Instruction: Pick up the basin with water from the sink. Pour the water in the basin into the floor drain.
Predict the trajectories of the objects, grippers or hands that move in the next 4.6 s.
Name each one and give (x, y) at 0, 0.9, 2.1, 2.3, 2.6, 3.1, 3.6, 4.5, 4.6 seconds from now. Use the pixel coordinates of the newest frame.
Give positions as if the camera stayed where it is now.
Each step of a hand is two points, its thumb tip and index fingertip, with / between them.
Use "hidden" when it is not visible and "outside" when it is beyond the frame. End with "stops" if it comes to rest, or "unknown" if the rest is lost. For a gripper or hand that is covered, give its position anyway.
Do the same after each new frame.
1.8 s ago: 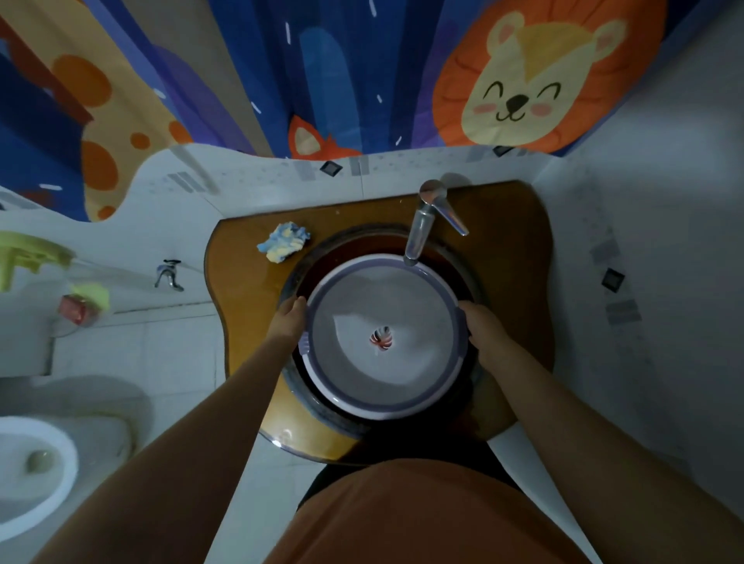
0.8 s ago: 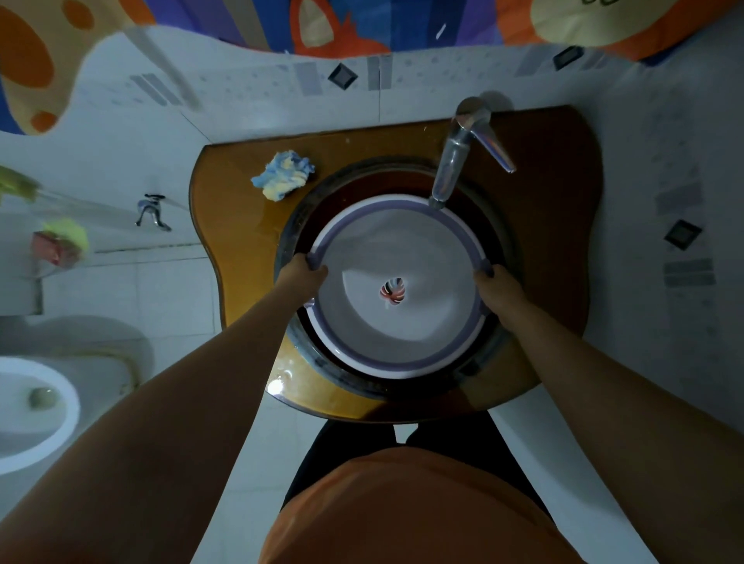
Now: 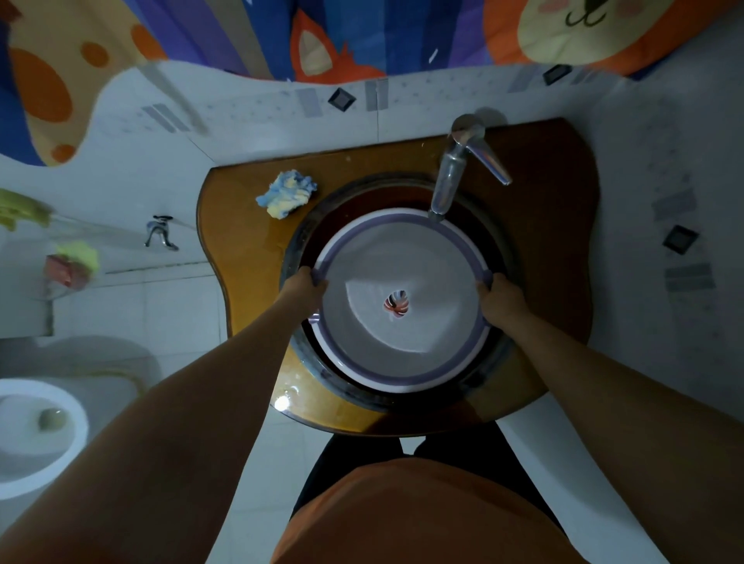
white plastic basin with purple rim: (401, 300) (403, 311) (373, 322) (361, 323) (328, 317) (257, 343) (172, 417) (146, 446) (149, 433)
left hand: (325, 282)/(313, 280) (320, 291)/(311, 293) (277, 294)/(276, 296) (259, 293)/(256, 296) (219, 300)/(215, 301) (139, 378)/(140, 385) (67, 492)/(74, 494) (66, 507)/(72, 508) (76, 492)/(80, 495)
right hand: (480, 280)/(489, 283) (485, 287)/(493, 290) (461, 289)/(470, 289) (450, 284)/(460, 281) (419, 268)/(429, 264) (313, 255)/(331, 262) (197, 317)/(225, 308) (159, 371)/(184, 364) (162, 361)/(185, 354)

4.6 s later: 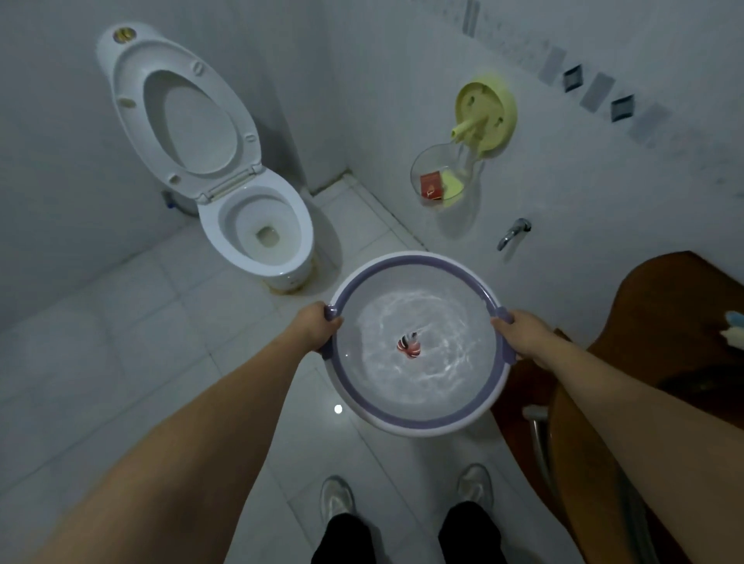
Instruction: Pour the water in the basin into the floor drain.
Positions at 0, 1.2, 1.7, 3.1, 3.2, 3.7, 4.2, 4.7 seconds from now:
white plastic basin with purple rim: (417, 343) (402, 342) (405, 334) stops
left hand: (340, 317)/(329, 319) (363, 332)/(356, 333) (367, 326)/(361, 327) (369, 330)/(364, 331) stops
right hand: (490, 315)/(493, 326) (435, 326)/(439, 330) (435, 320)/(440, 325) (436, 327)/(442, 329) stops

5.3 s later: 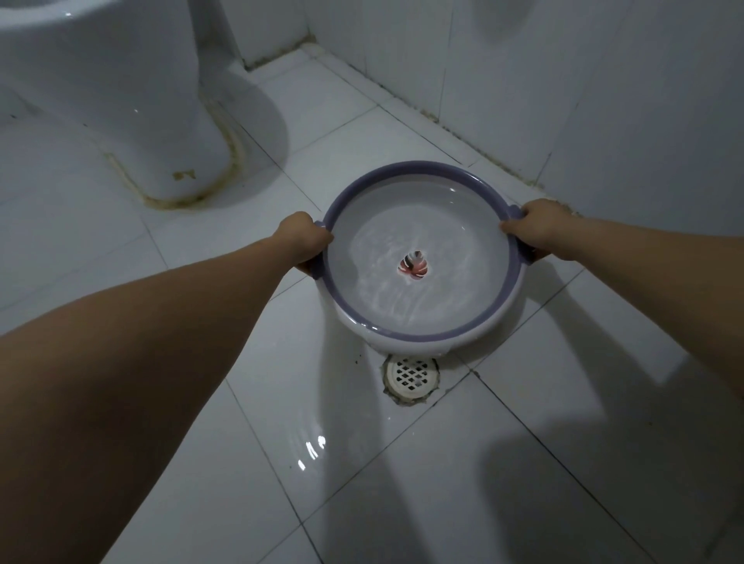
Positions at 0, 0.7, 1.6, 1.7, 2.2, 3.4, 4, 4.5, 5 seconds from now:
white plastic basin with purple rim: (422, 257) (421, 252) (428, 246) (428, 245) (428, 238) (429, 227) stops
left hand: (330, 237)/(317, 243) (327, 233)/(316, 240) (331, 224)/(317, 231) (330, 224)/(316, 231) (329, 222)/(315, 227) (326, 212)/(310, 216) (322, 213)/(307, 217) stops
right hand: (498, 224)/(513, 232) (500, 218)/(515, 225) (510, 212)/(526, 220) (510, 211)/(526, 220) (514, 205)/(532, 210) (522, 193)/(542, 200) stops

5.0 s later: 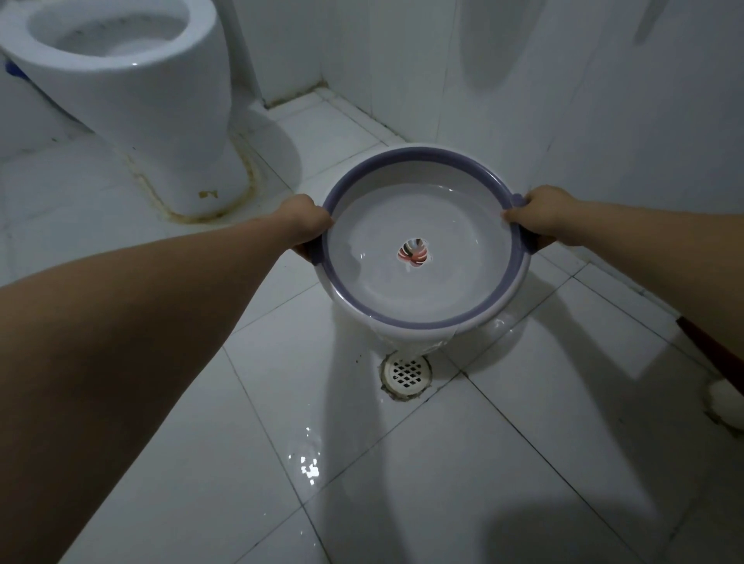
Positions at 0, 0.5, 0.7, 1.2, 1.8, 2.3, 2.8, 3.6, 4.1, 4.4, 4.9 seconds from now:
white plastic basin with purple rim: (422, 241) (420, 241) (420, 242) (420, 240) (422, 236) (423, 233) (423, 227) stops
left hand: (334, 227)/(319, 232) (331, 228)/(318, 235) (331, 229)/(317, 234) (328, 227)/(316, 234) (331, 225)/(318, 230) (327, 220)/(315, 225) (324, 213)/(312, 219) (321, 211)/(311, 219) (320, 214)/(307, 218) stops
right hand: (501, 216)/(516, 223) (500, 218)/(515, 224) (500, 218)/(512, 224) (499, 217)/(513, 223) (502, 214)/(516, 219) (504, 209)/(520, 214) (509, 202)/(523, 208) stops

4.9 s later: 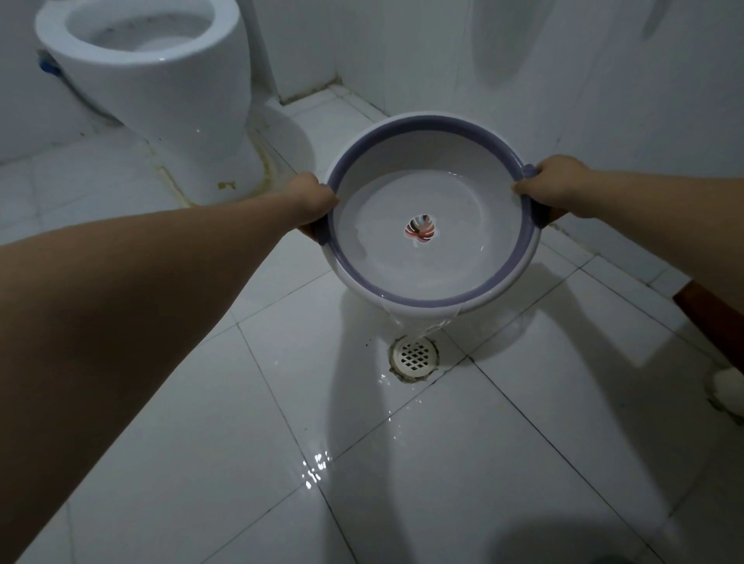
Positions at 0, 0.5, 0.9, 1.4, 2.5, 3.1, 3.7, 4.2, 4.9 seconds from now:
right hand: (514, 189)/(527, 195) (512, 191)/(525, 196) (514, 192)/(526, 198) (512, 193)/(526, 199) (513, 198)/(526, 204) (513, 200)/(525, 206) (512, 202)/(522, 209) stops

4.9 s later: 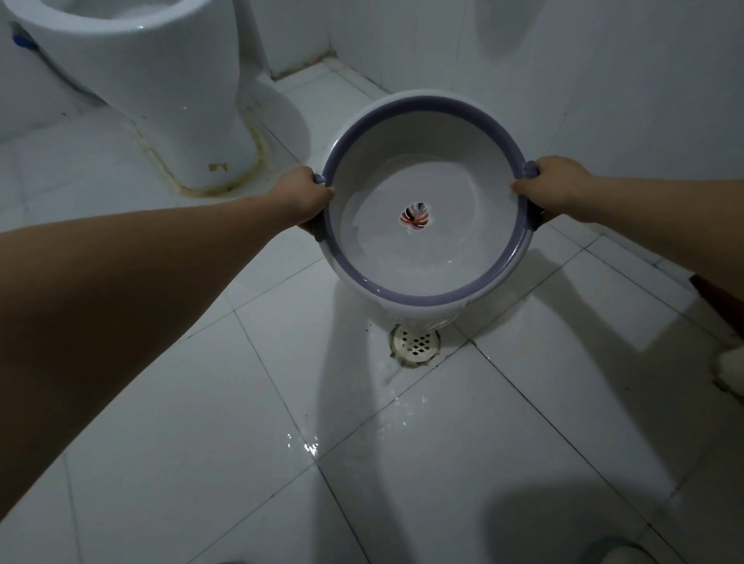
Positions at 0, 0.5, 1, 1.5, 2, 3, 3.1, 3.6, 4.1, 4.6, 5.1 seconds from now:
white plastic basin with purple rim: (425, 202) (425, 208) (424, 211) (423, 210) (422, 210) (425, 210) (424, 210) (425, 216) (425, 219) (425, 220) (423, 226)
left hand: (331, 189)/(324, 193) (331, 195)/(324, 197) (332, 197)/(324, 199) (332, 197)/(323, 199) (333, 201)/(324, 202) (334, 202)/(327, 202) (335, 202)/(327, 202) (337, 215)/(331, 212) (337, 226)/(332, 219) (337, 232)/(332, 222) (333, 241)/(332, 230)
right hand: (515, 184)/(524, 192) (513, 193)/(520, 198) (512, 197)/(518, 202) (512, 199)/(519, 200) (509, 203)/(514, 203) (509, 209)/(519, 205) (509, 208)/(519, 204) (511, 222)/(524, 212) (510, 229)/(514, 215) (508, 227)/(511, 212) (506, 234)/(510, 221)

